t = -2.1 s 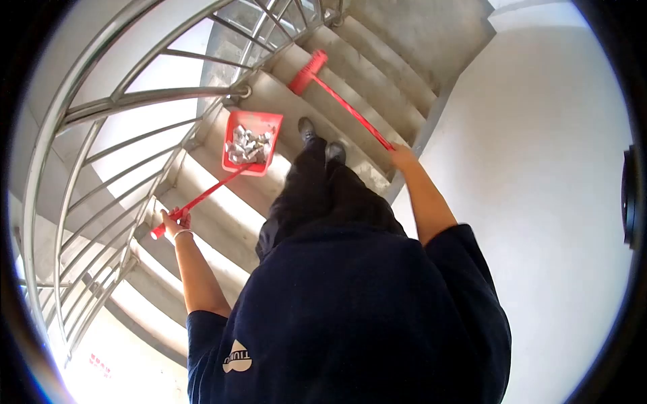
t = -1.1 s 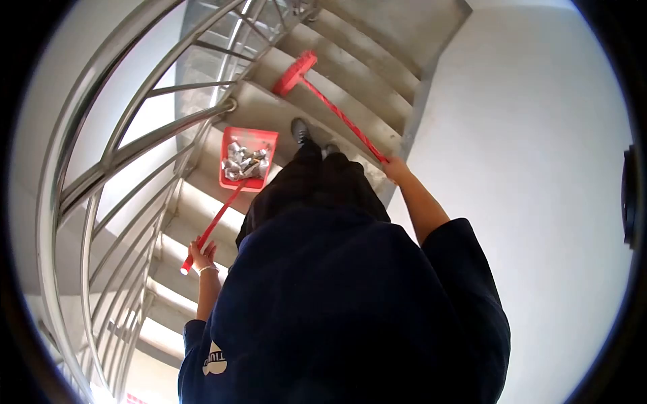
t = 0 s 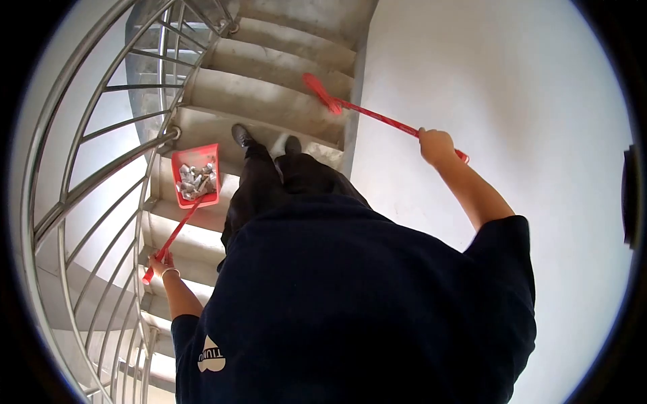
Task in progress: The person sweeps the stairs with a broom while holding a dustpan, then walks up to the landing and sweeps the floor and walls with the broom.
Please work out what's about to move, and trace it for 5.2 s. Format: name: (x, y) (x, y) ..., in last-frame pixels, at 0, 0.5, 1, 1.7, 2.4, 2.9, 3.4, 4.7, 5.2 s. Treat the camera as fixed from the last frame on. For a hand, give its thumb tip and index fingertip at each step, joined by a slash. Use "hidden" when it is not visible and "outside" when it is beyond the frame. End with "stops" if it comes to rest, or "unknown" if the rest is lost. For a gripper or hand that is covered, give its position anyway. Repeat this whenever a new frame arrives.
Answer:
red broom: (366, 112) (345, 146) (356, 118) (343, 138) (345, 138) (365, 111) (367, 121) (288, 102) (234, 91)
red long-handled dustpan: (195, 183) (197, 182) (195, 179) (195, 178) (195, 177) (197, 175) (200, 172) (188, 170) (200, 169)
left hand: (149, 253)/(156, 251) (149, 251)/(155, 248) (148, 251)/(153, 248) (149, 252)/(154, 250) (149, 252)/(154, 250) (146, 249)/(152, 246) (132, 248)/(145, 246) (147, 214)/(155, 212) (166, 237)/(171, 233)
right hand: (428, 140)/(427, 137) (402, 174)/(405, 172) (414, 168)/(416, 167) (405, 174)/(407, 168) (405, 172)/(409, 170) (408, 172)/(412, 166) (403, 171)/(406, 170) (325, 160)/(326, 161) (238, 125)/(240, 125)

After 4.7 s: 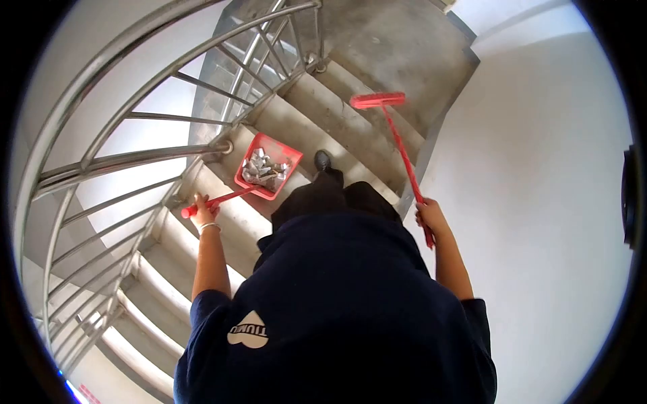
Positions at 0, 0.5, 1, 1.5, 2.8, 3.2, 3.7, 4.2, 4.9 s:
red broom: (398, 141) (345, 113) (360, 109) (362, 109) (373, 106) (372, 104) (375, 97) (381, 112) (374, 195)
red long-handled dustpan: (264, 170) (278, 174) (288, 160) (302, 161) (304, 164) (305, 164) (309, 164) (307, 165) (288, 191)
left hand: (196, 193)/(204, 196) (209, 227)/(217, 226) (223, 213)/(227, 215) (228, 210)/(233, 210) (227, 205)/(232, 207) (224, 206)/(228, 209) (228, 204)/(233, 207) (233, 209)/(236, 211) (228, 216)/(233, 216)
right hand: (417, 203)/(416, 205) (336, 147)/(338, 147) (375, 158)/(374, 151) (391, 170)/(392, 160) (414, 156)/(411, 150) (414, 150)/(412, 141) (418, 137)/(413, 132) (430, 151)/(428, 147) (450, 316)/(448, 301)

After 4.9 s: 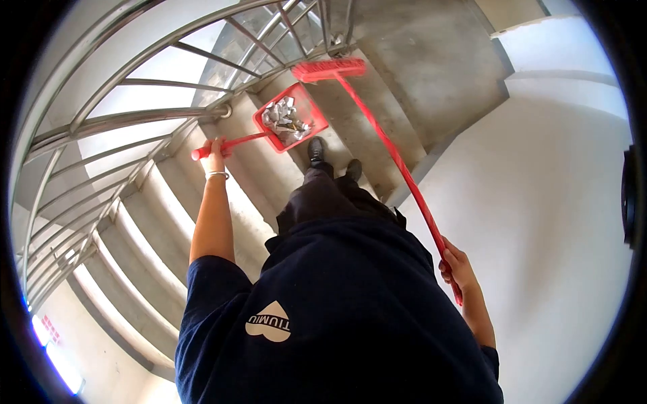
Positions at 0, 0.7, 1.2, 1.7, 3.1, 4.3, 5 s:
red broom: (376, 126) (417, 131) (368, 73) (360, 68) (428, 104) (403, 72) (388, 76)
left hand: (218, 138)/(222, 139) (203, 151)/(210, 153) (215, 168)/(219, 170) (223, 162)/(228, 162) (214, 159)/(217, 160) (205, 159)/(211, 159) (208, 150)/(214, 151)
right hand: (447, 249)/(441, 238) (446, 212)/(445, 204) (393, 108)/(387, 112) (392, 116)/(390, 112) (480, 142)/(477, 142) (452, 119)/(449, 114) (429, 114)/(428, 112)

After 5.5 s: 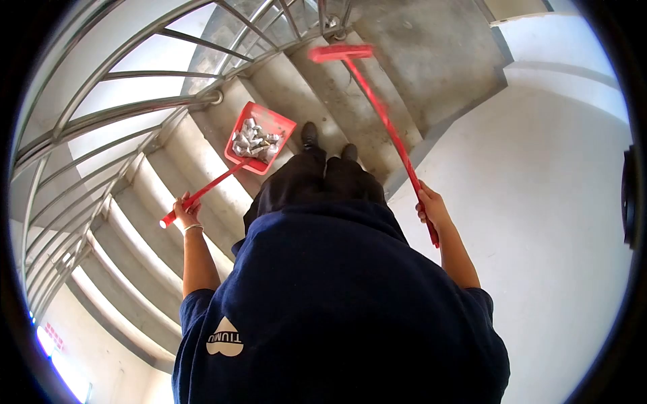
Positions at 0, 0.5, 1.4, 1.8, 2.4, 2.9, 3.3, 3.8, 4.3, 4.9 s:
red broom: (376, 106) (343, 105) (309, 89) (417, 129) (389, 170) (372, 200) (408, 188) (389, 215) (388, 233) (423, 212)
left hand: (178, 198)/(183, 196) (175, 193)/(179, 193) (159, 190)/(166, 190) (155, 190)/(160, 190) (155, 178)/(160, 178) (155, 169)/(161, 166) (152, 158)/(162, 157) (150, 155)/(160, 156) stops
right hand: (421, 190)/(418, 181) (419, 166)/(416, 157) (379, 150)/(377, 140) (463, 219)/(462, 208) (424, 248)/(426, 238) (420, 275)/(420, 264) (433, 265)/(434, 251) (431, 272)/(429, 256) (420, 285)/(418, 271) (437, 287)/(439, 271)

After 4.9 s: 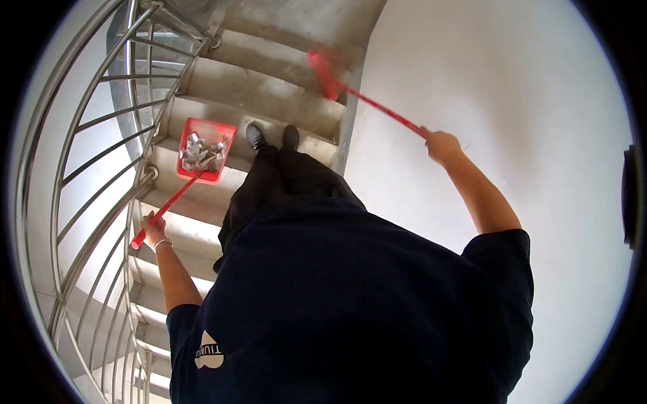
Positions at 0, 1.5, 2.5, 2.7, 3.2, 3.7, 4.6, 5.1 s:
red broom: (364, 99) (312, 124) (337, 128) (332, 139) (335, 136) (351, 109) (317, 140) (324, 78)
red long-handled dustpan: (203, 157) (197, 152) (193, 150) (194, 149) (193, 148) (190, 148) stops
left hand: (144, 215)/(150, 211) (137, 204)/(143, 202) (136, 206)/(140, 203) (135, 206)/(141, 202) (126, 193)/(134, 193) (119, 197)/(125, 198) (122, 208)/(127, 205) (125, 204)/(131, 201)
right hand: (431, 147)/(422, 134) (372, 167)/(370, 166) (375, 184)/(374, 186) (350, 191)/(353, 200) (344, 208)/(345, 220) (355, 170)/(353, 182) (340, 197)/(342, 210) (343, 133)/(347, 139)

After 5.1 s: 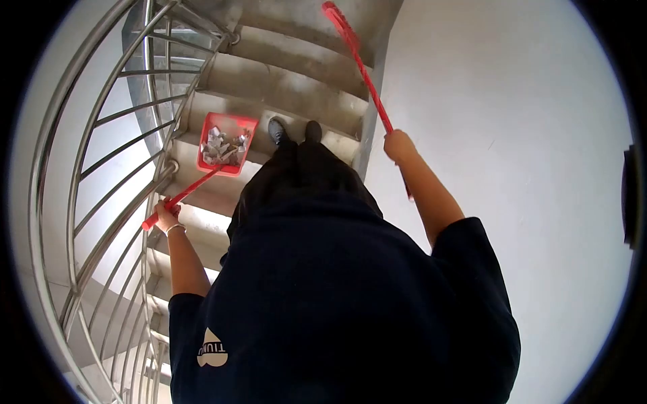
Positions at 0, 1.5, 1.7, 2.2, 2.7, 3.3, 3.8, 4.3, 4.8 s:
red broom: (366, 78) (248, 73) (275, 65) (271, 54) (299, 54) (349, 32) (329, 49) (332, 52) (320, 31)
red long-handled dustpan: (223, 149) (223, 144) (222, 143) (223, 139) (227, 137) (235, 140) (234, 140) (228, 139) (223, 138)
left hand: (160, 200)/(166, 198) (170, 228)/(174, 226) (171, 232)/(174, 229) (169, 221)/(174, 220) (170, 223)/(174, 223) (172, 219)/(176, 219) (174, 222)/(177, 222) (173, 226)/(176, 225) (172, 229)/(174, 229)
right hand: (387, 136)/(391, 141) (321, 96)/(307, 86) (365, 67)/(348, 60) (366, 57)/(352, 47) (397, 58)/(379, 50) (435, 50)/(422, 39) (406, 57)/(400, 49) (418, 60)/(412, 53) (410, 54)/(408, 50)

